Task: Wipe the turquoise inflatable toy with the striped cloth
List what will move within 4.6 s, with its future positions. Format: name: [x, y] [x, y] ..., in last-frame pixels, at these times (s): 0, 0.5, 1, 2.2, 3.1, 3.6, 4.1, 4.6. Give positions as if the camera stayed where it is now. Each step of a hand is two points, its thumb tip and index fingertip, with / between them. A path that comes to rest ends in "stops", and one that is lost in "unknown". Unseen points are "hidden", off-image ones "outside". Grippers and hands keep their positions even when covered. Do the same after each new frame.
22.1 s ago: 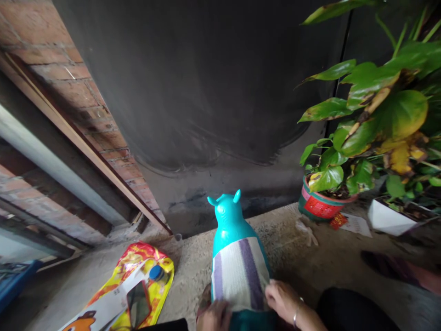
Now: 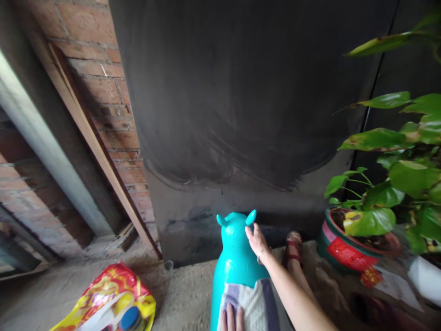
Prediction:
white and purple striped cloth: hidden [253, 330] [250, 316] [251, 330] outside outside outside outside

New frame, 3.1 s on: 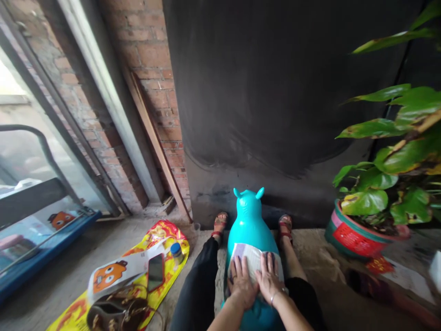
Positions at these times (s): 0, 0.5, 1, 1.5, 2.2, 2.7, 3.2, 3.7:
white and purple striped cloth: [254, 264] [254, 265] [252, 263] [254, 265] [253, 246] [254, 261] stops
left hand: [255, 279]/[243, 259] [255, 286]/[243, 261] [252, 280]/[240, 259] [257, 282]/[242, 258] [257, 259]/[242, 242] [258, 277]/[242, 254] stops
right hand: [259, 270]/[262, 255] [256, 272]/[263, 256] [255, 269]/[261, 252] [259, 265]/[263, 252] [256, 243]/[259, 233] [258, 260]/[262, 249] [257, 260]/[261, 248] [259, 263]/[264, 251]

